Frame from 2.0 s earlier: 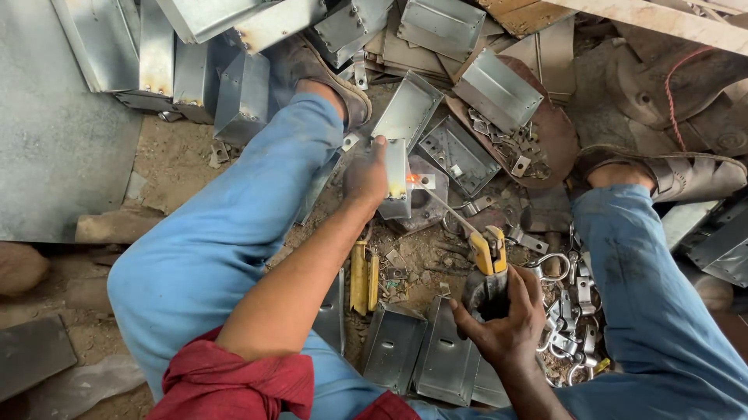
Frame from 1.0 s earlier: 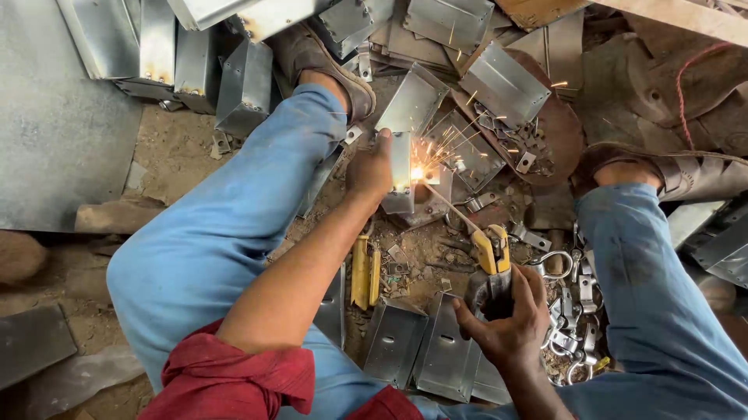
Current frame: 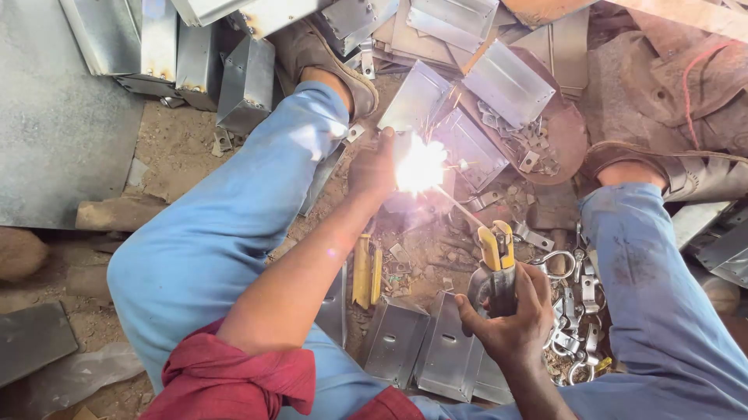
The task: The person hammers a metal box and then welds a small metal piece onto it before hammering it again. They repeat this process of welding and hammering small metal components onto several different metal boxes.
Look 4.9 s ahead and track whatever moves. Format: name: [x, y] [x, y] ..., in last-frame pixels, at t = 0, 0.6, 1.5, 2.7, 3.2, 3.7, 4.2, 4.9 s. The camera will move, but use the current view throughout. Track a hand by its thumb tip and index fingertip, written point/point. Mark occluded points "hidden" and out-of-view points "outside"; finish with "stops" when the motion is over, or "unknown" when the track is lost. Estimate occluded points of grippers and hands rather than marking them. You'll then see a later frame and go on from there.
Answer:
yellow and black welding electrode holder: [500, 264] [502, 267] [518, 268] [575, 277] [521, 281] [513, 278] [509, 279] [506, 278]
galvanized metal box with latch tab: [400, 170] [400, 171] [403, 170] [389, 188] [405, 204] stops
left hand: [390, 128]/[391, 167] [393, 130]/[388, 158] [395, 138]/[387, 149] [334, 174]/[357, 178] [352, 217]/[372, 210] [352, 219]/[373, 221] [353, 218]/[376, 210] [353, 216]/[380, 208]
right hand: [462, 299]/[504, 264] [462, 301]/[504, 268] [474, 295]/[523, 270] [553, 287]/[565, 270] [478, 312]/[540, 278] [472, 311]/[531, 276] [468, 314]/[525, 275] [467, 314]/[523, 276]

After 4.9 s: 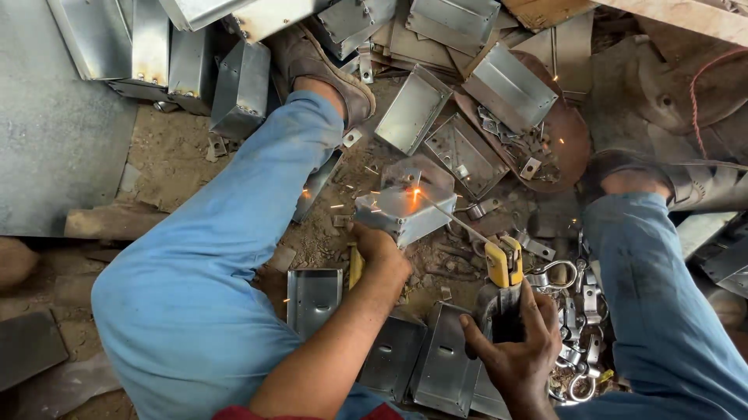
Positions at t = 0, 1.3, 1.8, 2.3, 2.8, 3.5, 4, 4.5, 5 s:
yellow and black welding electrode holder: [505, 283] [588, 289] [523, 274] [515, 275] [514, 276] [613, 270] [583, 282] [570, 254] [508, 249]
galvanized metal box with latch tab: [406, 213] [418, 198] [410, 197] [407, 197] [406, 200] [410, 194] [406, 214] [396, 208] [398, 206]
left hand: [352, 221]/[379, 211] [353, 201]/[378, 198] [374, 199]/[383, 211] [380, 205]/[386, 205] [383, 208]/[380, 204] [350, 185]/[376, 187] [361, 199]/[378, 207] [358, 200]/[370, 212] [356, 209]/[368, 221]
right hand: [466, 320]/[522, 281] [526, 305]/[591, 287] [484, 311]/[546, 275] [476, 312]/[532, 273] [475, 315]/[529, 278] [598, 287]/[587, 291] [579, 296]/[565, 293] [544, 293]/[529, 295] [487, 287]/[477, 297]

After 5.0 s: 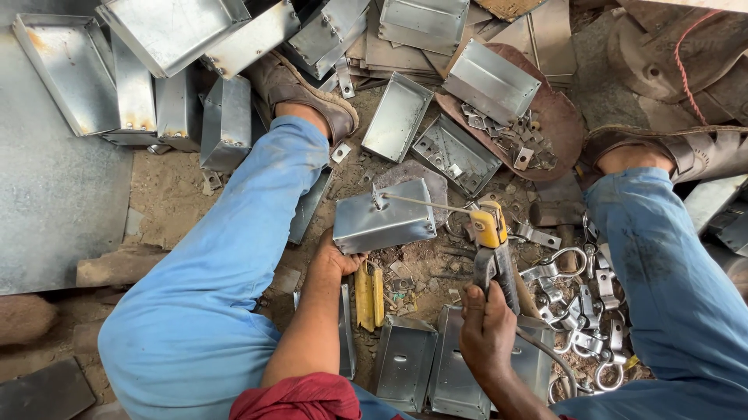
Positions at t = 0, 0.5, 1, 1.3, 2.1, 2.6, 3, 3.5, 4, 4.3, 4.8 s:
yellow and black welding electrode holder: [492, 247] [488, 250] [492, 250] [509, 248] [565, 240] [612, 235] [601, 232] [527, 224] [508, 217] stops
galvanized metal box with latch tab: [385, 216] [386, 215] [387, 216] [389, 217] [394, 216] [402, 193] [414, 188] [399, 178] stops
left hand: [345, 222]/[359, 233] [346, 219]/[359, 228] [348, 218]/[360, 221] [349, 219]/[361, 228] [346, 211]/[362, 215] [343, 177]/[365, 183] [362, 166]/[363, 179] [493, 285]/[487, 252] [496, 286]/[478, 251] [493, 284]/[475, 249] [487, 283]/[476, 249]
right hand: [474, 288]/[467, 299] [469, 290]/[463, 297] [473, 289]/[467, 293] [491, 287]/[481, 293] [542, 274]/[526, 280] [586, 264]/[567, 269] [574, 264]/[555, 270] [500, 258]/[501, 268] [483, 251]/[485, 257] stops

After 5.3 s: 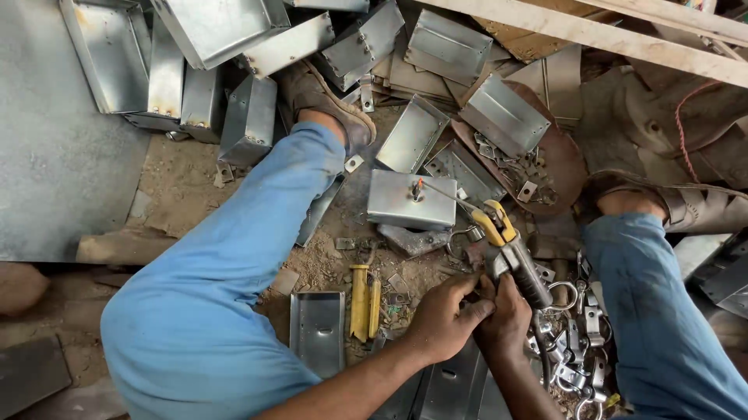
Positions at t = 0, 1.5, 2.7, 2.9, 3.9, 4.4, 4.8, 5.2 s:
yellow and black welding electrode holder: [507, 246] [541, 243] [727, 318] [722, 312] [715, 309] [688, 297] [581, 284] [536, 279]
small metal bracket with hole: hidden hidden hidden hidden [549, 155] [488, 231] [396, 253] [386, 242]
left hand: [494, 304]/[484, 278] [509, 320]/[497, 274] [524, 171]/[521, 171] [509, 165]/[515, 160] [540, 160]/[542, 159] [473, 217]/[479, 221] [390, 237]/[395, 240] [387, 231]/[387, 229]
right hand: [483, 279]/[489, 285] [511, 275]/[511, 286] [733, 341]/[700, 328] [722, 342]/[689, 329] [715, 336]/[684, 326] [676, 322]/[652, 312] [577, 306]/[564, 303] [534, 305]/[524, 304]

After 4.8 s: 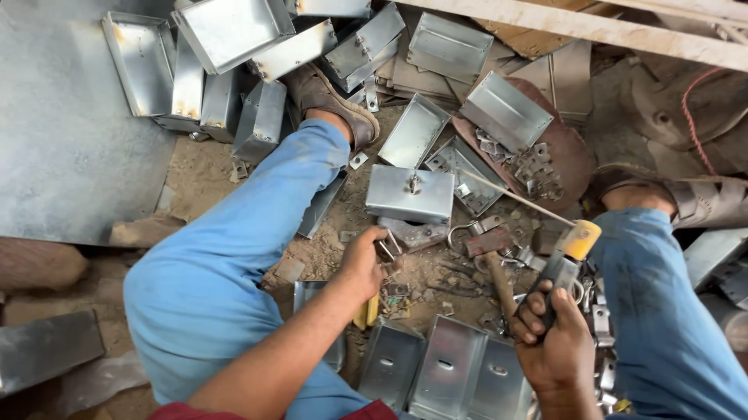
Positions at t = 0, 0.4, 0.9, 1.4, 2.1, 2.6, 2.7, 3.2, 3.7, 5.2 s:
yellow and black welding electrode holder: [562, 268] [518, 265] [515, 271] [508, 271] [503, 274] [503, 270] [503, 269] [572, 256] [455, 243] [439, 234]
small metal bracket with hole: [388, 245] [379, 235] [374, 229] [368, 223] [370, 223] [359, 213] [360, 212] [369, 216] stops
left hand: [382, 230]/[387, 233] [379, 224]/[380, 222] [370, 223]/[373, 221] [360, 226]/[360, 220] [359, 224]/[362, 225] [360, 223]/[359, 222] [360, 223]/[359, 221] [369, 225]/[370, 227] stops
right hand: [558, 290]/[546, 287] [517, 290]/[507, 289] [532, 277]/[518, 293] [520, 281]/[514, 300] [512, 285]/[507, 303] [512, 289]/[503, 304] [511, 289]/[502, 304] [537, 291]/[521, 300] [436, 281]/[437, 293] [421, 269]/[429, 282]

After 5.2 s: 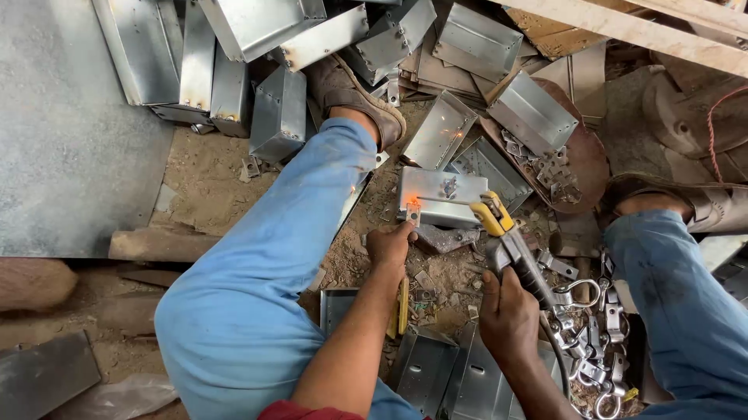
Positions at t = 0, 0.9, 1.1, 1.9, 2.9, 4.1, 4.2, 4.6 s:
yellow and black welding electrode holder: [506, 239] [503, 239] [500, 239] [501, 236] [507, 236] [522, 241] [525, 243] [516, 257]
left hand: [412, 225]/[412, 229] [411, 220]/[412, 228] [412, 220]/[412, 230] [412, 222]/[412, 231] [413, 222]/[412, 228] [416, 222]/[415, 230] [416, 223]/[416, 231] [491, 290]/[479, 317]

